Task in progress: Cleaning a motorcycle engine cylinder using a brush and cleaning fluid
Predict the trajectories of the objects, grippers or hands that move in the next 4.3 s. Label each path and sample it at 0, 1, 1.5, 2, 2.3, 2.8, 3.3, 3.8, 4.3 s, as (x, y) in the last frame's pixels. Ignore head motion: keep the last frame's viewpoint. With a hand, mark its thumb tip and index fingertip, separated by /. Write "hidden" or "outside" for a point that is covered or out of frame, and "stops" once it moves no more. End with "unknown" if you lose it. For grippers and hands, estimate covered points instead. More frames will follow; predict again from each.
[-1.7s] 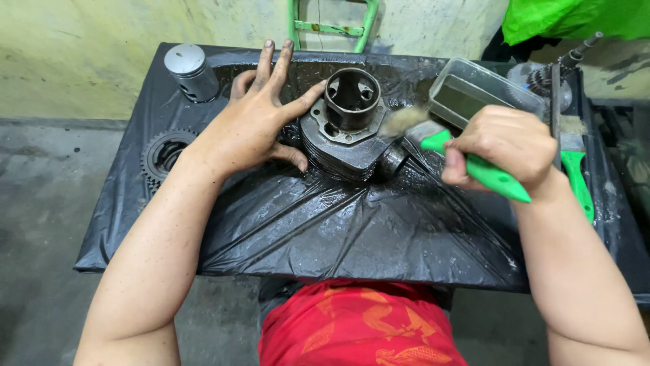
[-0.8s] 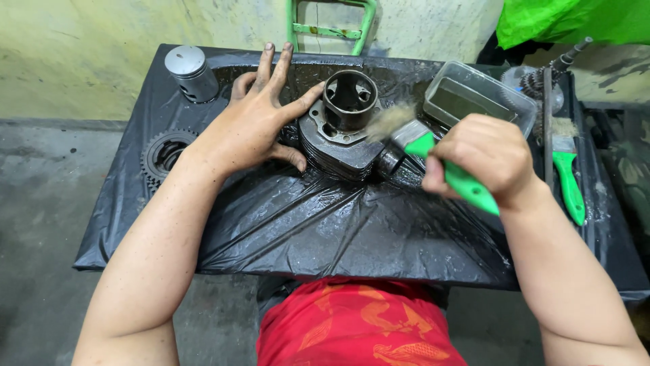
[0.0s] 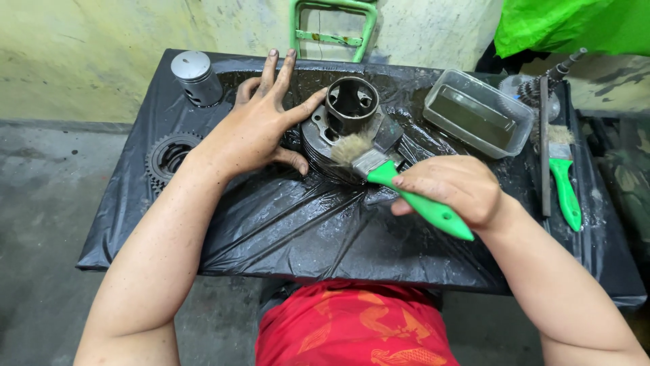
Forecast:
green-handled paintbrush: (399, 184) (410, 179) (436, 153) (446, 148) (421, 168) (372, 191) (435, 157) (368, 192) (449, 128)
left hand: (307, 175)/(327, 90) (307, 174)/(327, 91) (308, 174)/(327, 90) (308, 175)/(327, 89) (306, 174)/(327, 90) (306, 171)/(327, 89) (308, 175)/(327, 90) (297, 165)/(326, 91) (307, 174)/(327, 89)
right hand: (393, 207)/(399, 180) (400, 194)/(405, 173) (430, 155)/(434, 149) (440, 153)/(445, 146) (417, 175)/(426, 170) (371, 207)/(369, 187) (427, 165)/(428, 158) (368, 212)/(364, 188) (447, 124)/(448, 129)

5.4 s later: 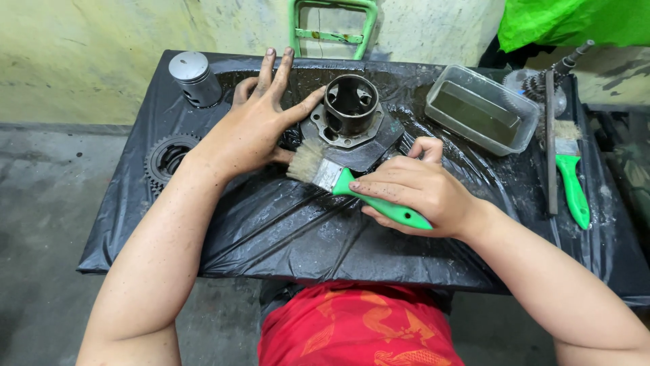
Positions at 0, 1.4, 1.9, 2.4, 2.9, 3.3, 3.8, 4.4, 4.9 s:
green-handled paintbrush: (360, 190) (415, 163) (427, 162) (445, 143) (431, 176) (426, 180) (385, 215) (410, 217) (413, 217)
left hand: (290, 164)/(323, 89) (307, 175)/(325, 88) stops
right hand: (365, 207)/(351, 187) (410, 176)/(427, 161) (426, 166)/(434, 156) (437, 149)/(466, 131) (429, 185)/(439, 172) (423, 199)/(428, 174) (384, 240)/(384, 222) (404, 237)/(409, 220) (400, 229)/(411, 218)

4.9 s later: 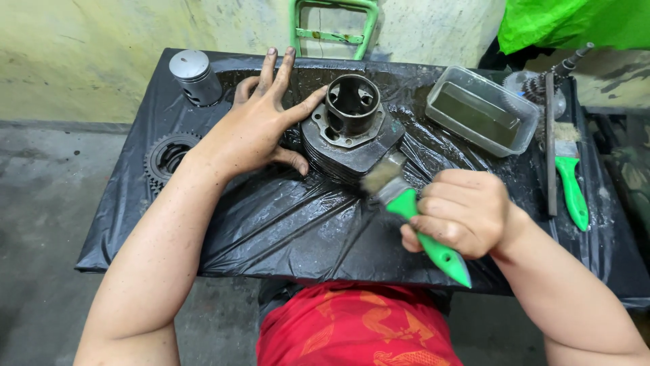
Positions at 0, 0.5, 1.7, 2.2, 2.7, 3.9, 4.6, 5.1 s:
green-handled paintbrush: (415, 218) (382, 243) (355, 214) (348, 208) (357, 210) (448, 144) (453, 139) (448, 145)
left hand: (308, 175)/(327, 88) (308, 175)/(327, 88) (309, 143)/(324, 84) (309, 128)/(315, 73) (310, 127)/(311, 69) (315, 131)/(313, 67) (315, 133)/(315, 70) (314, 138)/(313, 78)
right hand: (402, 229)/(414, 219) (370, 263)/(391, 253) (350, 237)/(350, 215) (345, 224)/(340, 203) (353, 223)/(351, 204) (453, 156)/(457, 142) (451, 138)/(456, 126) (446, 145)/(448, 133)

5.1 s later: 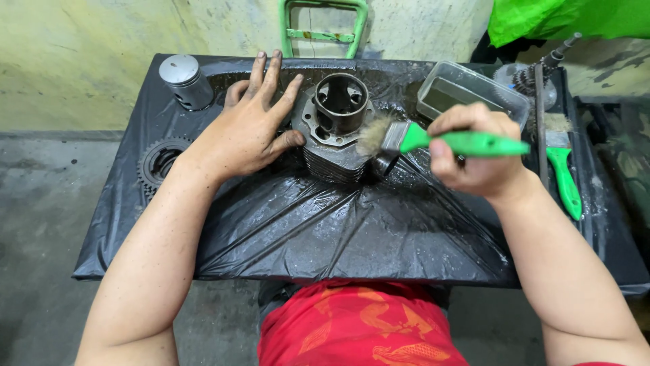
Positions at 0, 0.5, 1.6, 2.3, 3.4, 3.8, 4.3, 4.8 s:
green-handled paintbrush: (437, 139) (447, 120) (425, 168) (386, 191) (379, 187) (438, 142) (417, 162) (439, 143)
right hand: (435, 139)/(436, 127) (444, 116)/(451, 107) (421, 169)/(426, 165) (378, 213)/(385, 187) (375, 213)/(379, 192) (439, 136)/(443, 142) (408, 170)/(419, 164) (437, 141)/(447, 135)

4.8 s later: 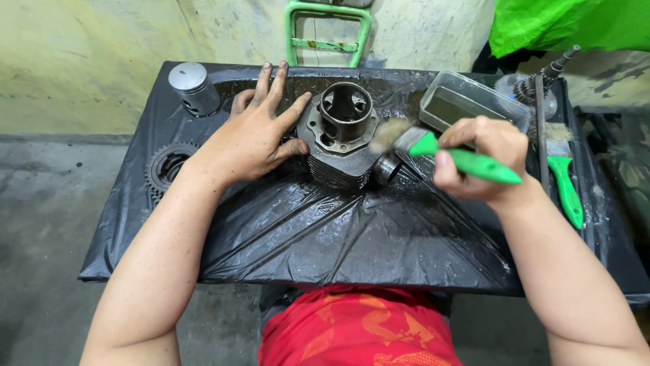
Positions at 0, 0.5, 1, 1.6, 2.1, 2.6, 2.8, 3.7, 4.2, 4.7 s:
green-handled paintbrush: (442, 151) (428, 172) (388, 206) (432, 129) (386, 205) (425, 172) (400, 203) (424, 183) (440, 152) (443, 135)
right hand: (440, 150)/(449, 144) (427, 174)/(432, 170) (385, 225)/(390, 207) (431, 132)/(443, 125) (382, 223)/(387, 205) (414, 185)/(428, 176) (394, 217)/(403, 204) (412, 201)/(426, 188) (435, 148)/(455, 138) (440, 135)/(446, 128)

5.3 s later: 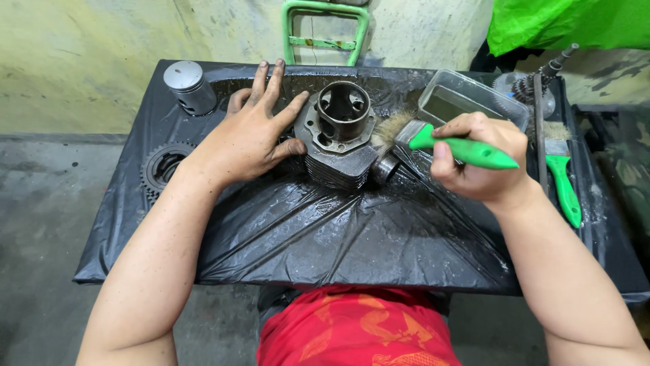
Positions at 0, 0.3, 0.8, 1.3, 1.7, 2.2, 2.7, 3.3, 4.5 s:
green-handled paintbrush: (441, 143) (417, 177) (415, 189) (405, 195) (405, 195) (453, 145) (428, 168) (436, 197) (408, 187)
right hand: (440, 142)/(443, 132) (414, 186)/(413, 173) (410, 202)/(409, 185) (397, 212)/(401, 191) (394, 212)/(399, 189) (456, 136)/(454, 134) (421, 178)/(425, 165) (431, 217)/(429, 196) (400, 203)/(406, 184)

